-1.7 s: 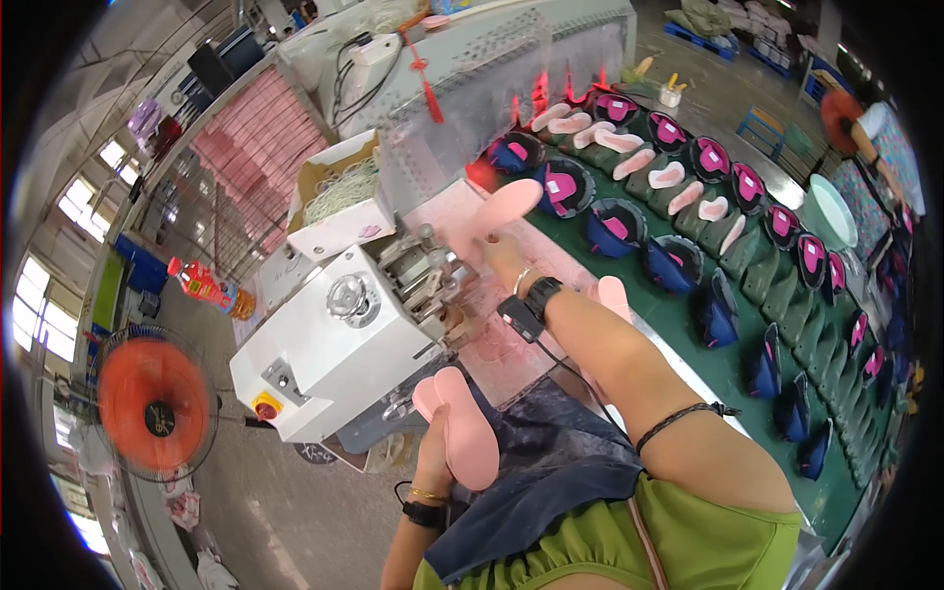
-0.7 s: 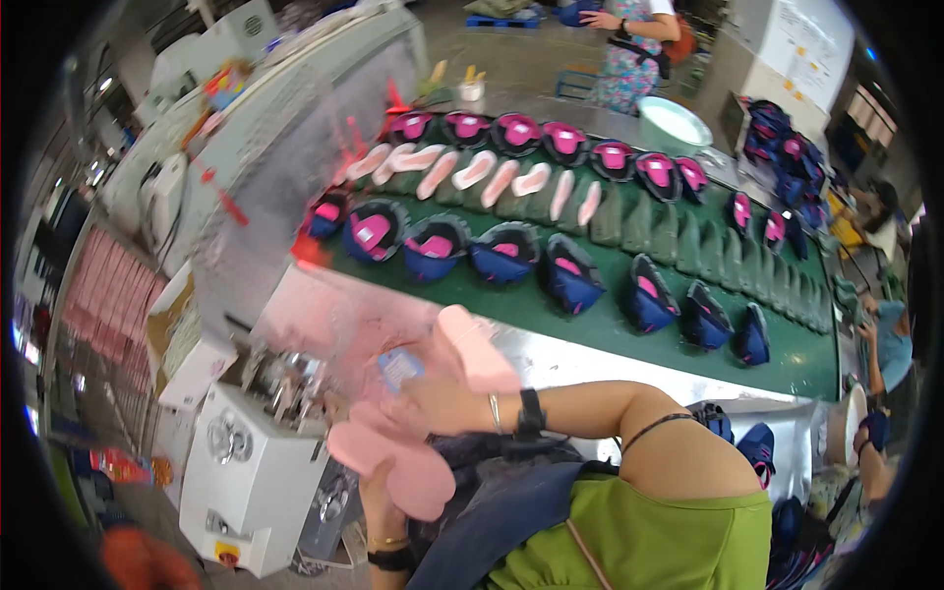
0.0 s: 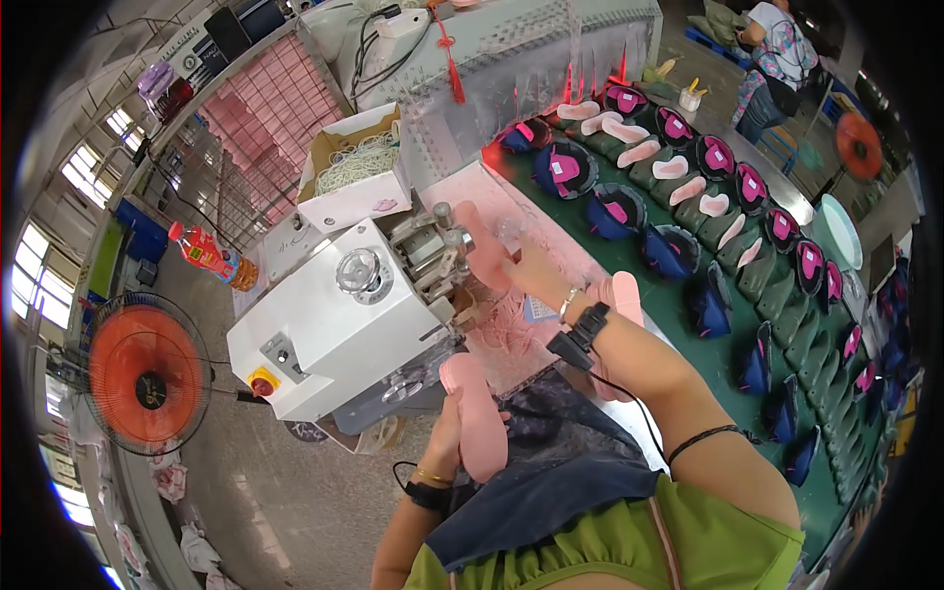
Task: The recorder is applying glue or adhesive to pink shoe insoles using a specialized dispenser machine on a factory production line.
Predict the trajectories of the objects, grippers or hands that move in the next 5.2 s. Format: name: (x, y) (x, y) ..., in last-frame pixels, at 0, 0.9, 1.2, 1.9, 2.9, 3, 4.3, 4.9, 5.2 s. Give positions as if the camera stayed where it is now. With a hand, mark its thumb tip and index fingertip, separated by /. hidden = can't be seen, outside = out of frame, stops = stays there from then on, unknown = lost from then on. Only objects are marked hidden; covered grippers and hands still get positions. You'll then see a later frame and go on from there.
pink insole: (484, 246) (612, 189) (772, 272) (765, 262) stops
pink insole: hidden hidden hidden (522, 363) (485, 226) (489, 220) (784, 277) stops
pink insole: hidden hidden hidden hidden hidden hidden hidden (494, 252) (504, 290)
thin stack of pink insoles: (475, 416) (471, 411) (481, 407) (485, 399) (463, 430) (462, 430) (489, 400) (470, 438) (471, 432)
left hand: (461, 389)/(493, 393) (461, 394)/(476, 395) (478, 387)/(491, 385) (485, 383)/(498, 383) (450, 410)/(468, 409) (449, 411)/(467, 410) (494, 379)/(505, 372) (451, 407)/(484, 408) (461, 411)/(482, 410)
right hand: (507, 260)/(514, 247) (607, 215)/(602, 218) (752, 287)/(759, 284) (519, 350)/(520, 341) (486, 246)/(498, 251) (485, 243)/(496, 249) (513, 381)/(512, 372) (521, 279)/(527, 272) (523, 274)/(531, 266)

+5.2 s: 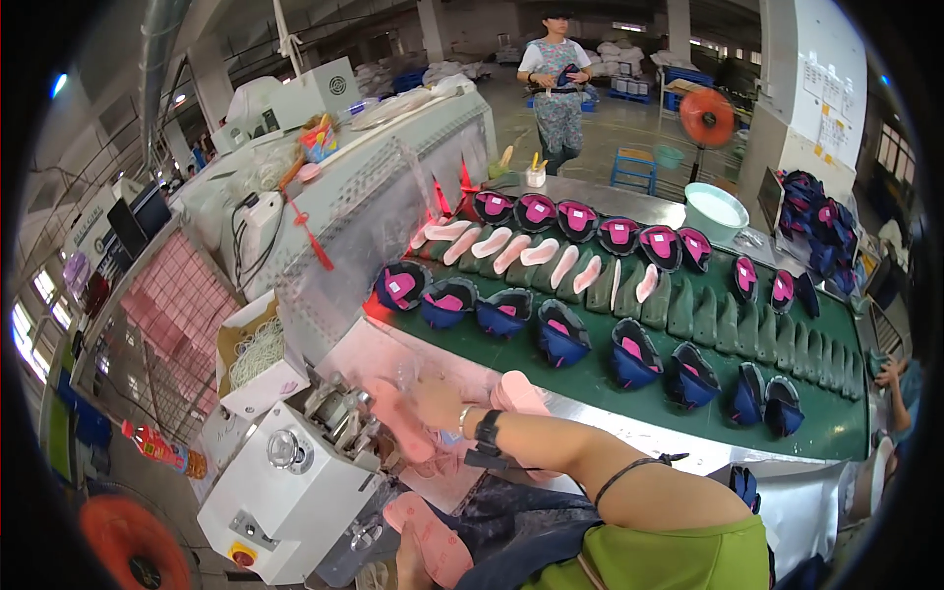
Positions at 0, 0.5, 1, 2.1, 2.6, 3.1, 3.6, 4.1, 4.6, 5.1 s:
pink insole: (400, 419) (416, 324) (671, 296) (653, 293) stops
pink insole: hidden hidden hidden (457, 486) (464, 487) (470, 490) (454, 447) (390, 391) (385, 381) (586, 292)
thin stack of pink insoles: (428, 538) (426, 535) (445, 528) (442, 533) (447, 536) (450, 537) (449, 558) (451, 556) (446, 560) (446, 546)
left hand: (409, 525)/(429, 519) (407, 523)/(426, 517) (434, 512)/(450, 505) (446, 515)/(457, 503) (446, 514)/(463, 501) (464, 532)/(457, 515) (427, 538)/(449, 533) (430, 542)/(449, 535) (425, 548)/(440, 541) (428, 526)/(445, 521)
right hand: (410, 401)/(415, 391) (413, 362)/(417, 358) (667, 320)/(671, 310) (447, 471)/(448, 461) (455, 471)/(459, 463) (458, 473)/(461, 467) (446, 430)/(444, 416) (430, 410)/(434, 392) (397, 397)/(410, 400) (577, 323)/(585, 317)

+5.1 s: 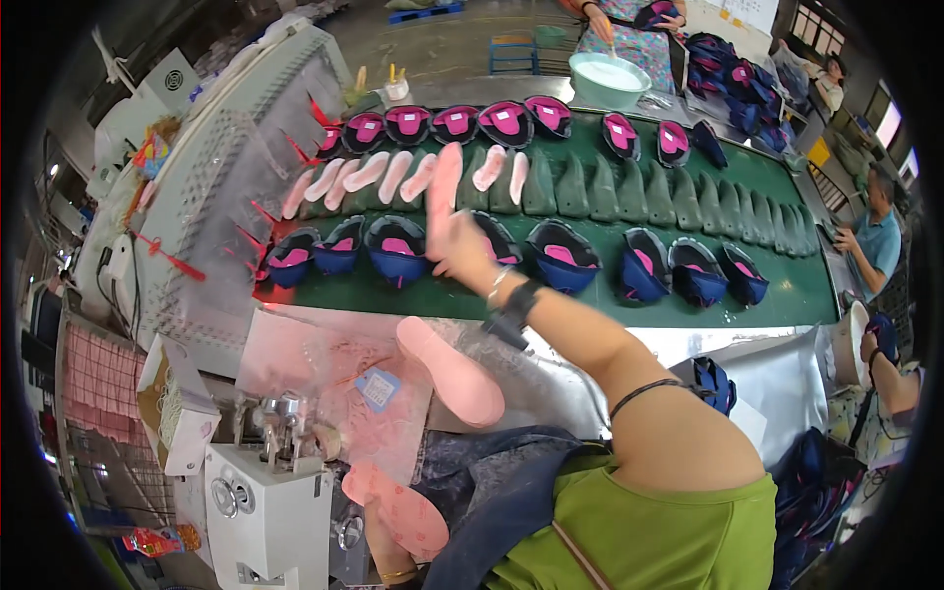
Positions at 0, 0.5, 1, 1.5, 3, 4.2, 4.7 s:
pink insole: (443, 199) (532, 179) stops
pink insole: hidden hidden hidden (327, 406) (576, 192) (567, 189) (567, 189)
thin stack of pink insoles: (397, 510) (403, 494) (381, 502) (395, 532) (412, 494) hidden hidden
left hand: (370, 498)/(387, 486) (381, 480)/(397, 469) (370, 482)/(382, 472) (358, 523)/(390, 500) (392, 481)/(410, 474) (428, 416)/(445, 428) (436, 421)/(452, 438)
right hand: (440, 237)/(447, 227) (490, 218)/(490, 212) (376, 486)/(379, 480) (325, 392)/(318, 372) (578, 212)/(584, 202) (455, 389)/(442, 368) (463, 392)/(449, 369)

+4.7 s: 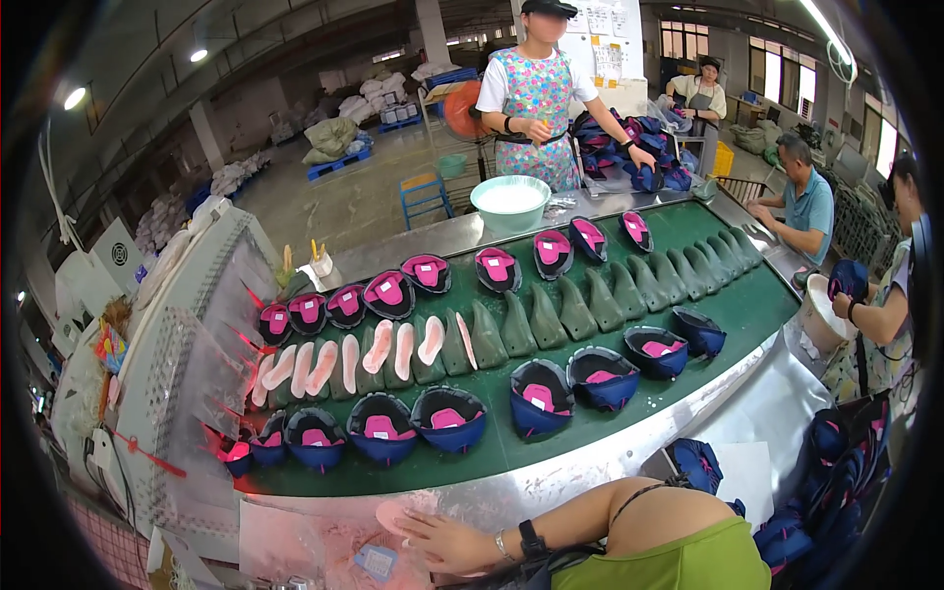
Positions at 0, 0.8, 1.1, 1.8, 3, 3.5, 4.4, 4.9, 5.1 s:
thin stack of pink insoles: hidden (419, 572) (427, 570) (420, 559) outside hidden hidden hidden hidden
thick bundle of pink insoles: (420, 534) (420, 534) (420, 534) (459, 533) (473, 512) outside outside outside outside
thin white band: hidden hidden hidden hidden (439, 510) outside outside outside outside
left hand: (411, 585)/outside (436, 573)/(448, 564) (443, 568)/(453, 560) (448, 566)/(453, 561) (450, 573)/(459, 559) outside outside outside outside
right hand: (423, 558)/(403, 541) (436, 557)/(419, 540) (441, 555)/(418, 537) (457, 531)/(445, 506) (474, 505)/(463, 505) outside/(447, 580) outside (462, 589)/outside outside

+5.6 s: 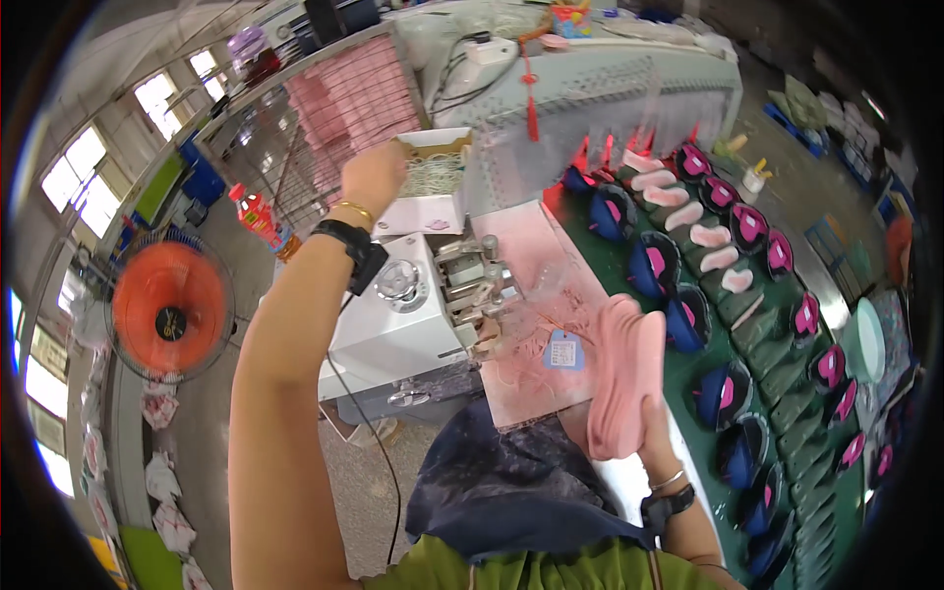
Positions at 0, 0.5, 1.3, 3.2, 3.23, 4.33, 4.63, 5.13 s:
pink insole: hidden hidden hidden (507, 438) (513, 433) (569, 290) (533, 289) (701, 303)
thick bundle of pink insoles: (625, 375) (696, 435) (658, 440) (489, 435) (491, 434) (489, 468) (468, 461) (483, 449)
left hand: (398, 163)/(395, 164) (370, 167)/(372, 160) (516, 454)/(524, 437) (505, 439)/(506, 413) (504, 439)/(505, 413) (481, 458)/(507, 451) (456, 453)/(469, 448) (471, 430)/(494, 430)
right hand: (642, 398)/(631, 388) (670, 463)/(700, 429) (652, 466)/(679, 448) (512, 461)/(520, 428) (511, 464)/(522, 428) (580, 318)/(590, 304) (527, 324)/(525, 320) (684, 321)/(693, 323)

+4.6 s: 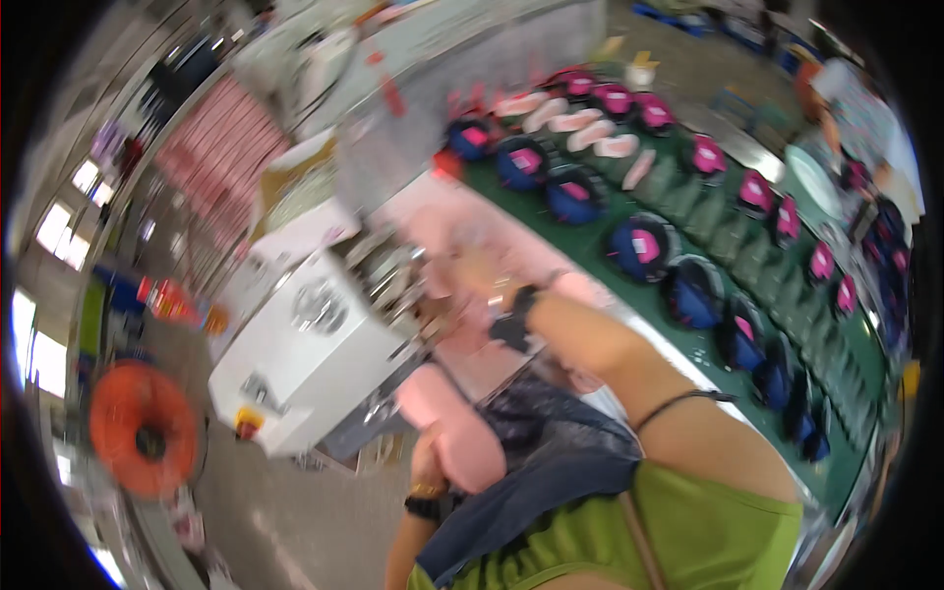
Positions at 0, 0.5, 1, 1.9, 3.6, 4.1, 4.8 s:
pink insole: (434, 248) (601, 191) (663, 174) stops
pink insole: hidden hidden hidden (483, 375) (645, 205) (699, 187) (699, 187)
thick bundle of pink insoles: (450, 428) (454, 410) (467, 399) (455, 394) (476, 428) (484, 400) (499, 407)
left hand: (434, 426)/(445, 417) (432, 397)/(456, 388) (446, 384)/(473, 382) (459, 371)/(461, 361) (469, 408)/(489, 412) (468, 410)/(488, 408) (475, 413)/(502, 414)
right hand: (441, 281)/(439, 279) (588, 214)/(599, 212) (646, 184)/(652, 175) (502, 390)/(494, 360) (634, 221)/(641, 222) (656, 206)/(657, 197) (507, 394)/(509, 388)

